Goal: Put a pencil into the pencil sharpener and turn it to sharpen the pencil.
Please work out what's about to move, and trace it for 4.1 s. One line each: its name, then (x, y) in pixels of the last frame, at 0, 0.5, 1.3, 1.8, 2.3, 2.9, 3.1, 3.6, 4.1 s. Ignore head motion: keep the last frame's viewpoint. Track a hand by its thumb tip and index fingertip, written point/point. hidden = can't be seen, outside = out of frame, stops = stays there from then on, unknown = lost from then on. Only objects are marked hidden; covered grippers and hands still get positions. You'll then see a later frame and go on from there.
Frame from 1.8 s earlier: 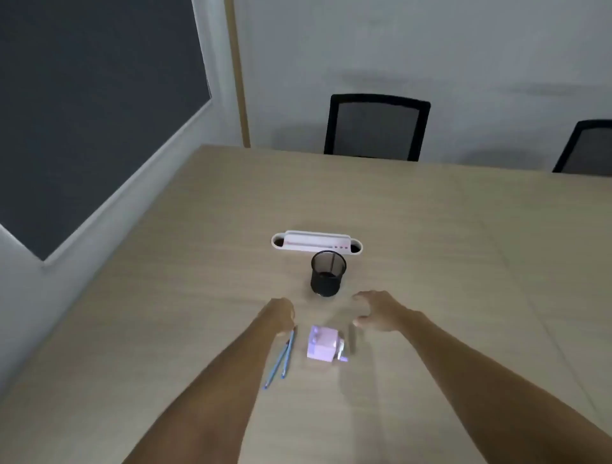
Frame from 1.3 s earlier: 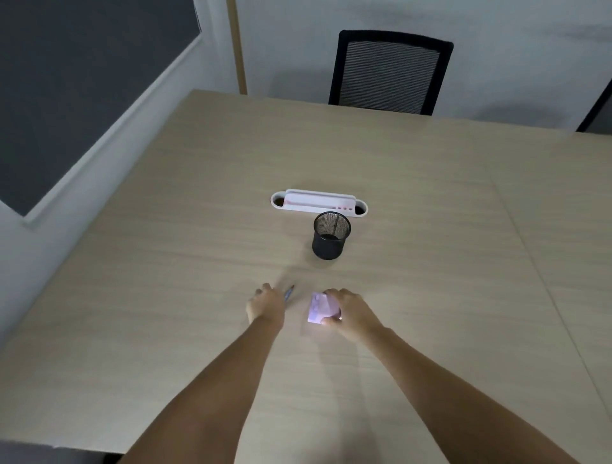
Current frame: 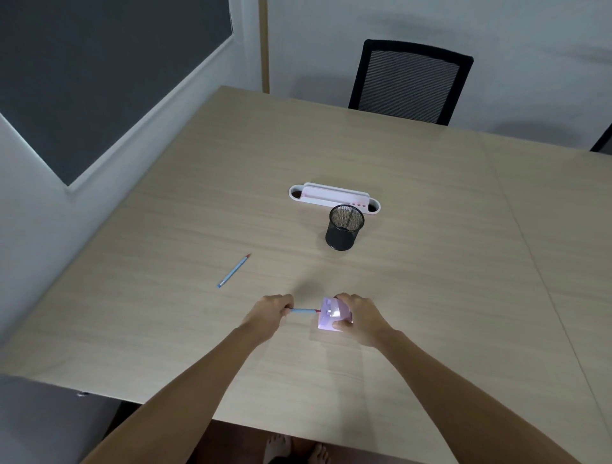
blue pencil: (298, 310) (312, 311) (308, 307) stops
left hand: (282, 309)/(286, 314) (298, 309)/(303, 314) (330, 346)/(332, 315) (333, 347)/(336, 315) (333, 343)/(336, 313) (332, 346)/(337, 314) (328, 346)/(337, 314) (331, 349)/(337, 312) (332, 343)/(336, 313)
right hand: (336, 322)/(335, 303) (334, 320)/(334, 301) (355, 333)/(351, 338) (365, 299)/(363, 315) (363, 325)/(362, 342) (365, 314)/(363, 330) (357, 303)/(356, 310) (359, 296)/(358, 305) (364, 296)/(365, 312)

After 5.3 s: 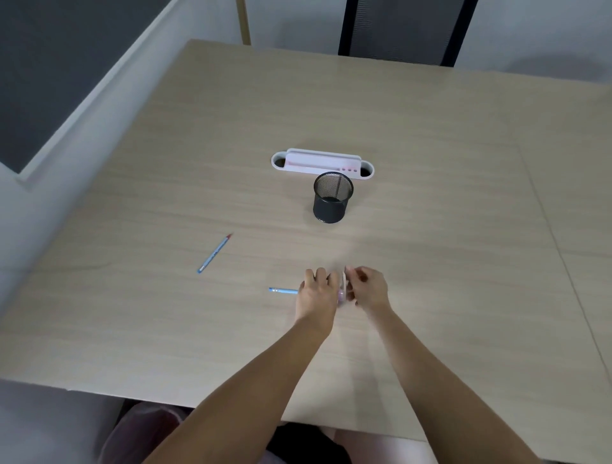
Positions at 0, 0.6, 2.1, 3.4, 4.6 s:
left hand: (321, 325)/(325, 293) (318, 324)/(325, 293) (321, 325)/(325, 296) (325, 302)/(327, 278) (321, 318)/(328, 293)
right hand: (348, 270)/(348, 284) (345, 275)/(346, 285) (351, 304)/(351, 323) (355, 277)/(356, 296) (351, 271)/(350, 286)

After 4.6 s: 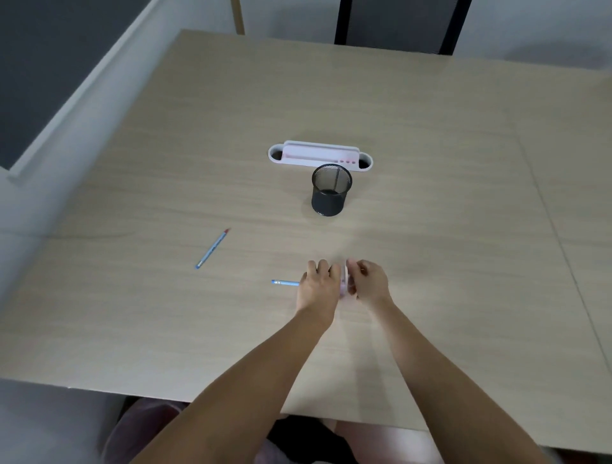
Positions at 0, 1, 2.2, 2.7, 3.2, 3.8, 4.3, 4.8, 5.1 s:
right hand: (351, 264)/(349, 279) (354, 295)/(355, 314) (353, 308)/(352, 323) (351, 300)/(346, 311) (349, 289)/(343, 298) (351, 292)/(344, 301) (347, 267)/(347, 277) (354, 260)/(355, 281) (352, 290)/(350, 299)

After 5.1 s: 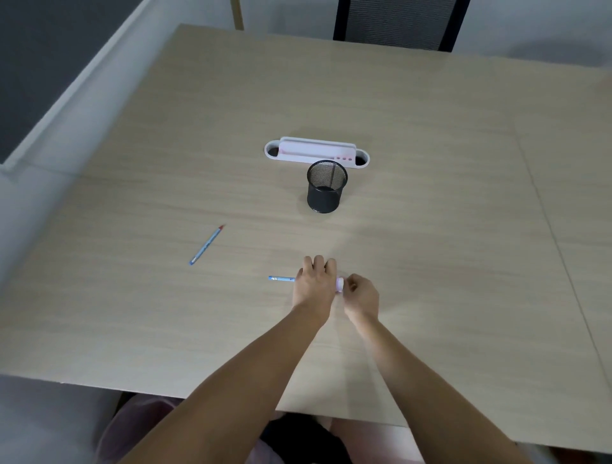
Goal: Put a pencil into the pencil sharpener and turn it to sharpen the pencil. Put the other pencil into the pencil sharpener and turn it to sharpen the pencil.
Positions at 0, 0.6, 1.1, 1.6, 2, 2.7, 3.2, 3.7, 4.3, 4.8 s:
blue pencil: (291, 279) (291, 279) (298, 285) (256, 267) (229, 255) (230, 264) stops
blue pencil: (207, 244) (207, 244) (207, 244) (207, 244) (207, 244) (212, 246) (270, 287) (284, 283) (296, 281) (295, 279)
left hand: (313, 309)/(322, 289) (294, 290)/(312, 242) (297, 280)/(294, 278) (255, 275)/(255, 266) (228, 266)/(228, 266) (201, 254)/(194, 251) (256, 289)/(260, 289) (272, 278)/(280, 280) (280, 277)/(287, 285) (314, 300)/(324, 266)
right hand: (347, 286)/(345, 295) (332, 304)/(333, 264) (329, 293)/(327, 272) (328, 293)/(328, 276) (327, 293)/(328, 270) (326, 292)/(327, 271) (327, 293)/(328, 274) (327, 293)/(326, 270) (325, 293)/(327, 270) (344, 307)/(343, 304)

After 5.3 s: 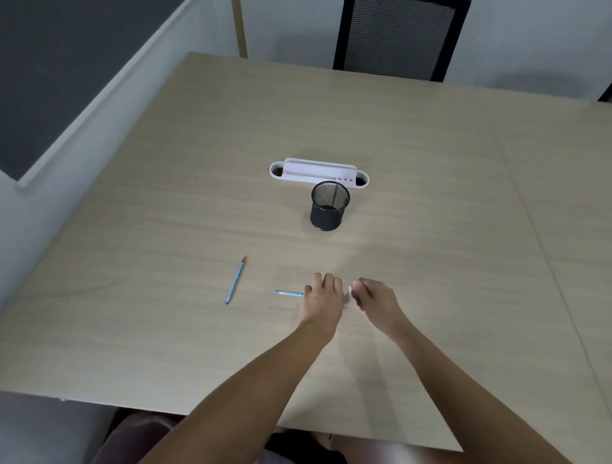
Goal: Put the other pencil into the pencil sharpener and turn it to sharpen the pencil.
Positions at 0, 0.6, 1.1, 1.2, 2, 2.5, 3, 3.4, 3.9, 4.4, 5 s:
left hand: (329, 322)/(328, 299) (326, 311)/(329, 290) (327, 313)/(328, 290) (326, 324)/(327, 298) (324, 314)/(328, 292) (326, 311)/(328, 290) (330, 327)/(330, 296) (326, 313)/(329, 285) (327, 313)/(329, 286) (323, 316)/(330, 291) (323, 309)/(331, 284)
right hand: (358, 285)/(360, 303) (355, 277)/(357, 297) (359, 290)/(357, 308) (353, 273)/(351, 289) (354, 313)/(349, 322) (349, 295)/(346, 301) (350, 273)/(351, 283) (357, 298)/(357, 321) (355, 307)/(354, 328) (353, 318)/(348, 330) (353, 319)/(352, 333)

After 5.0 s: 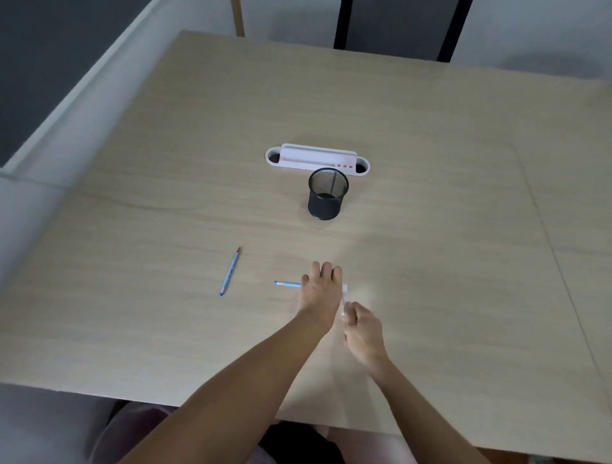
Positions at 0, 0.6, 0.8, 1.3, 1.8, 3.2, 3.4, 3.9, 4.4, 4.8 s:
left hand: (320, 301)/(328, 276) (320, 300)/(328, 276) (323, 299)/(329, 274) (325, 310)/(328, 281) (325, 323)/(327, 289) (325, 304)/(332, 277) (327, 309)/(333, 281) (328, 306)/(331, 278) (325, 301)/(332, 276) (325, 306)/(332, 280)
right hand: (350, 312)/(349, 325) (350, 308)/(352, 323) (358, 277)/(356, 296) (352, 300)/(353, 322) (364, 272)/(359, 292) (355, 316)/(353, 324) (360, 274)/(360, 292) (357, 282)/(355, 302) (358, 293)/(360, 315) (355, 304)/(350, 313)

